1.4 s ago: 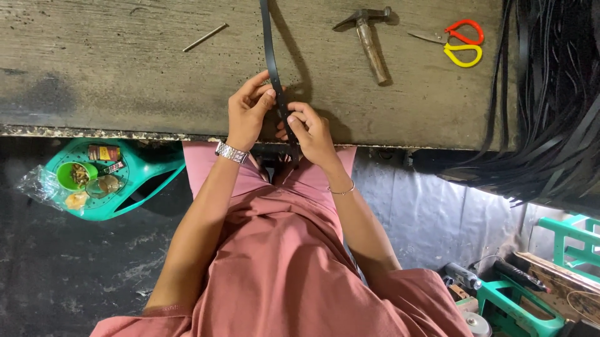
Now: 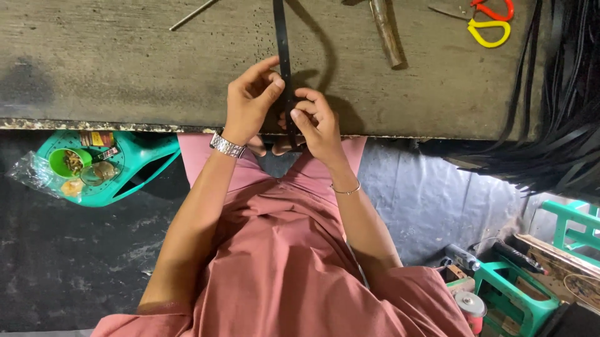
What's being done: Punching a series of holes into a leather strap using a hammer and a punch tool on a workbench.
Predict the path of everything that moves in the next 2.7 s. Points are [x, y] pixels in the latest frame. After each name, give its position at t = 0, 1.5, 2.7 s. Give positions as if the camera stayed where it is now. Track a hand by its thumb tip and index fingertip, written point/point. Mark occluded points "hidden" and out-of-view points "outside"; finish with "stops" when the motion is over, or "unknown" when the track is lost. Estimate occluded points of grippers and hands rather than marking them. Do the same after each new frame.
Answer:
black leather strap: [286, 77] [284, 65] [284, 64]
left hand: [282, 82]/[280, 59] [283, 60]/[281, 66] [280, 60]/[279, 62]
right hand: [294, 110]/[295, 95] [296, 69]/[299, 50] [293, 72]/[299, 51]

